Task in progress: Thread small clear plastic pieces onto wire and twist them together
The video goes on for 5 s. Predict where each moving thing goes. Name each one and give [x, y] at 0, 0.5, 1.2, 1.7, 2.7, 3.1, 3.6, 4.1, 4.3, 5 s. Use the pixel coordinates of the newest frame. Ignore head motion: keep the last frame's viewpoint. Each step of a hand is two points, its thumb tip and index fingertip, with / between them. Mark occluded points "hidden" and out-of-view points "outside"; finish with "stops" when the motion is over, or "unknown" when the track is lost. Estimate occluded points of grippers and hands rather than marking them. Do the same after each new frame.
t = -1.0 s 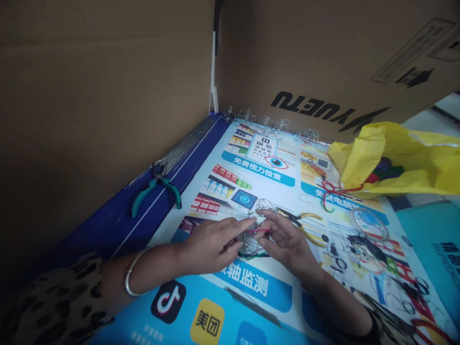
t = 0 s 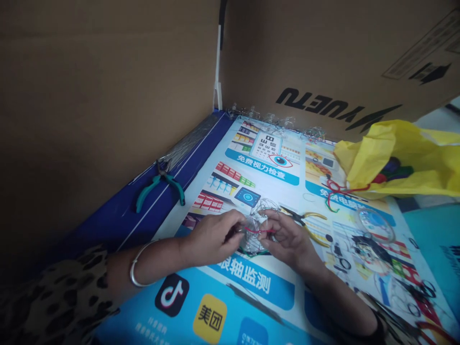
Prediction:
silver wire craft piece: [252, 234] [252, 229] [270, 231] [277, 229] [266, 210] [268, 210] [276, 210] [273, 218] stops
short red strand: [259, 232] [255, 222] [273, 226] [273, 214] [262, 200] [259, 198] hidden hidden hidden hidden
left hand: [239, 235]/[242, 229] [239, 217]/[244, 220] [275, 244]/[281, 233] [280, 224]/[275, 227] [247, 200]/[247, 203] [242, 198]/[244, 200] [266, 210]/[267, 215] [267, 216]/[269, 215] [260, 216]/[266, 216] [265, 219]/[269, 225]
right hand: [262, 240]/[262, 215] [260, 237]/[261, 215] [275, 228]/[277, 208] [288, 226]/[273, 212] [300, 223]/[292, 212] [299, 225]/[297, 224] [282, 220]/[279, 223] [281, 227]/[268, 216] [273, 233]/[260, 212] [275, 227]/[269, 216]

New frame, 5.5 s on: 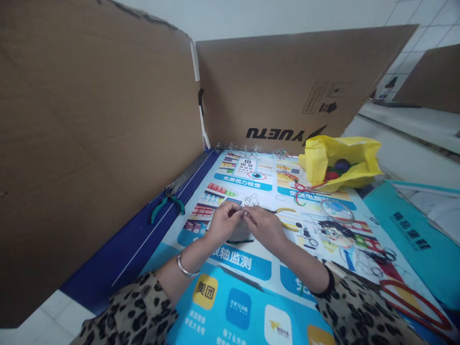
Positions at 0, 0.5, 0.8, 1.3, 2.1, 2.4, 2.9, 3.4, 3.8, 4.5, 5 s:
silver wire craft piece: [245, 211] [245, 207] [245, 206] [245, 207] [245, 206] [242, 202] [238, 202] [243, 207] stops
short green strand: [241, 241] [241, 241] [241, 241] [241, 241] [241, 241] [241, 241] [241, 241] [238, 228] [244, 214] stops
left hand: [241, 211]/[241, 214] [236, 206]/[235, 212] [237, 206]/[235, 210] [240, 208]/[237, 203] [239, 205]/[232, 202] [234, 202]/[228, 199] [233, 203]/[228, 201] [236, 208]/[234, 207] [237, 210]/[236, 210] [236, 211]/[235, 211] [240, 214]/[241, 214]
right hand: [247, 214]/[242, 209] [251, 210]/[251, 204] [252, 209]/[251, 202] [251, 214]/[246, 207] [255, 208]/[252, 206] [258, 205]/[255, 196] [242, 245]/[241, 250] [244, 229]/[242, 230] [247, 214]/[245, 210] [249, 212]/[244, 213] [251, 215]/[246, 209]

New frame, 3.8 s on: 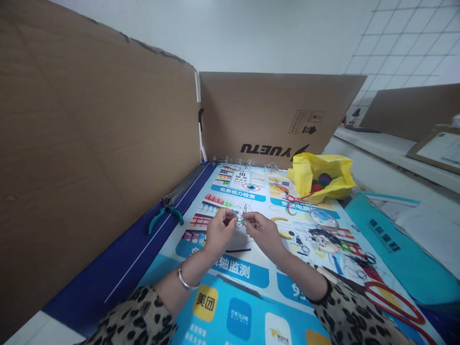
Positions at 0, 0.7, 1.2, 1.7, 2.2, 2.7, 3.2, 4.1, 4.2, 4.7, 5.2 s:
left hand: [235, 219]/[234, 218] [235, 219]/[234, 219] [239, 222]/[239, 222] [240, 224]/[241, 223] [237, 223]/[241, 221] [237, 224]/[242, 220] [228, 222]/[234, 219] [238, 244]/[242, 226] [239, 248]/[240, 225] [242, 254]/[241, 226] [242, 253]/[241, 225]

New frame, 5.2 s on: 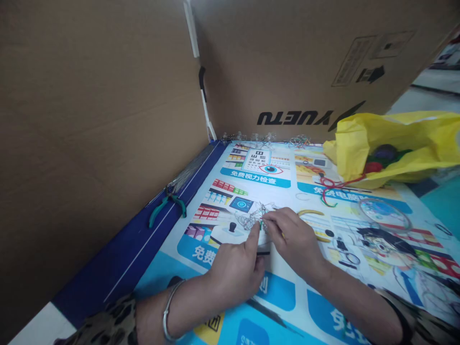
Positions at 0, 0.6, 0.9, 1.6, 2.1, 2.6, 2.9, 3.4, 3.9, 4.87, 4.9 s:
silver wire craft piece: [258, 218] [259, 219] [259, 218] [259, 217] [257, 224] [247, 234] [251, 234] [256, 221] [251, 222] [248, 228] [249, 228]
short red strand: hidden hidden hidden [258, 218] [252, 218] [241, 222] [244, 223] [252, 213] [251, 215] [253, 219] [254, 219]
short green strand: [262, 224] [261, 225] [260, 224] [263, 222] [263, 225] [254, 237] [257, 234] [271, 217] [265, 222] hidden hidden
left hand: [257, 259]/[256, 222] [253, 248]/[254, 216] [251, 244]/[253, 216] [243, 232]/[246, 229] [232, 215]/[233, 220] [226, 212]/[230, 221] [221, 212]/[228, 215] [230, 218]/[228, 217] [232, 227]/[230, 225] [234, 231]/[233, 231] [235, 231]/[233, 230]
right hand: [267, 220]/[263, 220] [266, 221]/[262, 220] [266, 221]/[263, 221] [267, 221]/[263, 218] [272, 219]/[266, 220] [266, 234]/[258, 231] [268, 232]/[260, 228] [283, 217]/[275, 214] [273, 223]/[269, 220] [263, 235]/[257, 234] [263, 235]/[257, 234]

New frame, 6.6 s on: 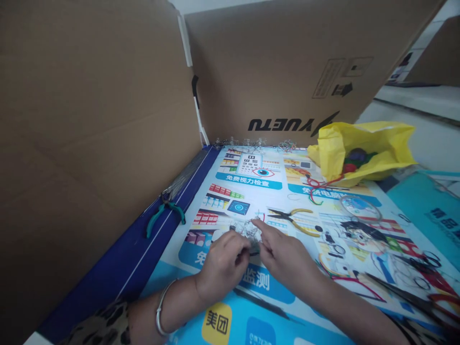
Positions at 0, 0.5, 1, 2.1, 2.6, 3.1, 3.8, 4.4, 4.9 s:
silver wire craft piece: [252, 232] [253, 236] [254, 236] [252, 231] [250, 235] [251, 233] [253, 235] [257, 238] [259, 238]
short red strand: [262, 217] hidden hidden hidden hidden [252, 224] [251, 224] [253, 227] [253, 228]
short green strand: hidden hidden hidden hidden [256, 248] [258, 241] [261, 246] [255, 257] [253, 256]
left hand: [242, 248]/[250, 251] [243, 249]/[252, 254] [245, 247]/[252, 242] [244, 244]/[248, 247] [244, 241]/[247, 241] [241, 236]/[242, 239] [243, 237]/[243, 240] [248, 239]/[247, 246] [249, 240]/[249, 246]
right hand: [265, 242]/[253, 221] [261, 244]/[252, 237] [259, 246]/[251, 239] [261, 246]/[245, 237] [261, 237]/[253, 232] [265, 234]/[261, 232] [280, 250]/[272, 249] [262, 263]/[257, 260] [261, 260]/[258, 264]

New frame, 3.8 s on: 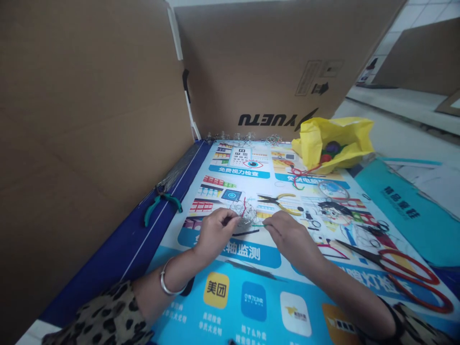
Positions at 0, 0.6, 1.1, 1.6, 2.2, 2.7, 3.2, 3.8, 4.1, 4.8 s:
silver wire craft piece: [246, 215] [249, 217] [251, 217] [251, 218] [253, 218] [253, 220] [257, 225] stops
short red strand: [244, 206] [246, 208] [246, 208] [246, 209] [247, 211] [248, 213] [253, 221] [257, 219] stops
short green strand: [253, 224] [248, 234] [246, 233] [249, 232] [253, 231] [254, 230] [259, 228] stops
left hand: [237, 217]/[237, 220] [241, 218]/[241, 224] [243, 219]/[242, 225] [241, 220]/[242, 224] [241, 222]/[241, 225] [241, 223]/[239, 221] [251, 236]/[255, 235] stops
right hand: [269, 225]/[262, 226] [254, 238]/[249, 236] [253, 236]/[250, 240] [256, 235]/[255, 240] [260, 231]/[261, 241] [263, 230]/[265, 240] [266, 231]/[268, 243] [266, 230]/[268, 240] [266, 231]/[267, 240] [262, 231]/[268, 248]

